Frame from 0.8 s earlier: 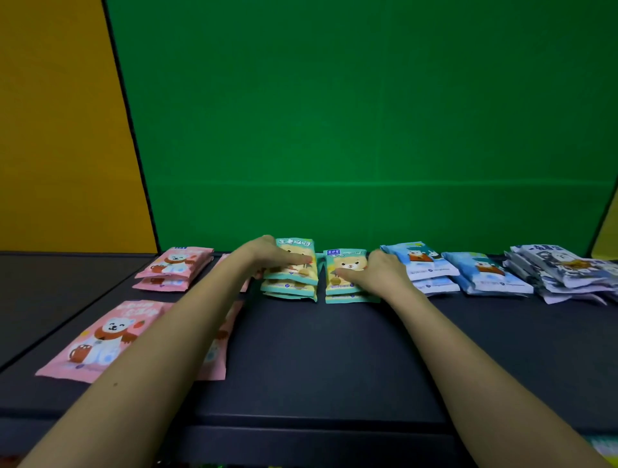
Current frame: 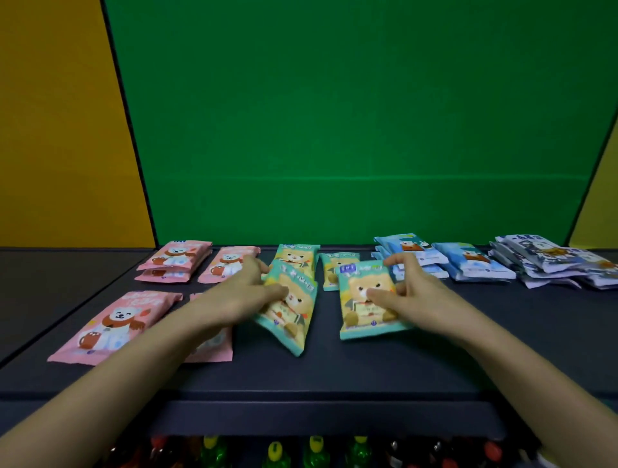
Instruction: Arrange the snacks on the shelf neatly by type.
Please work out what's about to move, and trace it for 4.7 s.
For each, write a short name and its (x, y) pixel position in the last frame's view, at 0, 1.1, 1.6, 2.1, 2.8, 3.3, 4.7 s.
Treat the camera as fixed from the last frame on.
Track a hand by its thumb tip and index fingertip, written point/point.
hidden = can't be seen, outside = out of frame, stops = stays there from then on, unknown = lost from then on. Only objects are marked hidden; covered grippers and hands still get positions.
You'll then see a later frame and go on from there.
green and yellow bear snack packet with purple logo: (368, 300) (359, 320) stops
blue bear snack packet: (411, 248) (411, 248) (411, 248) (416, 249) (433, 238) (469, 318) (464, 319)
blue bear snack packet: (473, 259) (473, 259) (473, 259) (466, 258) (478, 249) (529, 319) (520, 330)
left hand: (289, 286)/(277, 275) (315, 235)/(308, 243) (403, 233)/(387, 241) (442, 250)/(387, 243) (430, 228)/(431, 242) (469, 298)/(441, 324) (418, 254)/(417, 264)
right hand: (364, 287)/(378, 264) (399, 278)/(397, 282) (478, 244)/(486, 241) (462, 255)/(478, 251) (487, 240)/(480, 224) (548, 298)/(525, 280) (477, 263)/(475, 263)

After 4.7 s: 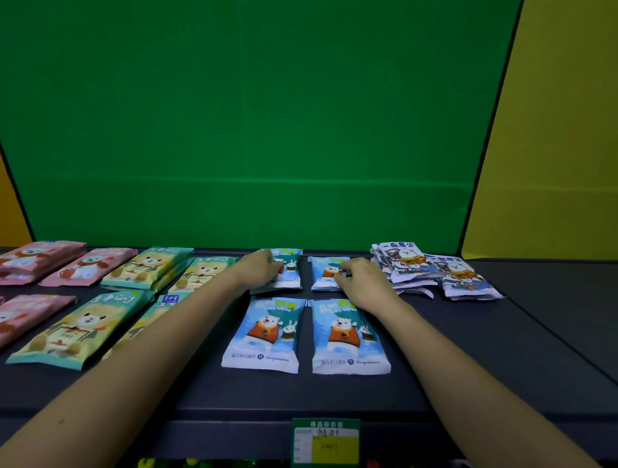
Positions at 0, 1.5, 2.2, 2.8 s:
white cartoon snack packet: (406, 259) (408, 256) (443, 305) (447, 335)
white cartoon snack packet: (461, 275) (460, 271) (507, 311) (521, 337)
left hand: (282, 260)/(275, 271) (415, 260)/(388, 259) (447, 300)/(438, 314) (456, 322)/(405, 322)
right hand: (336, 270)/(345, 270) (446, 266)/(472, 278) (500, 301)/(501, 301) (509, 314)/(529, 330)

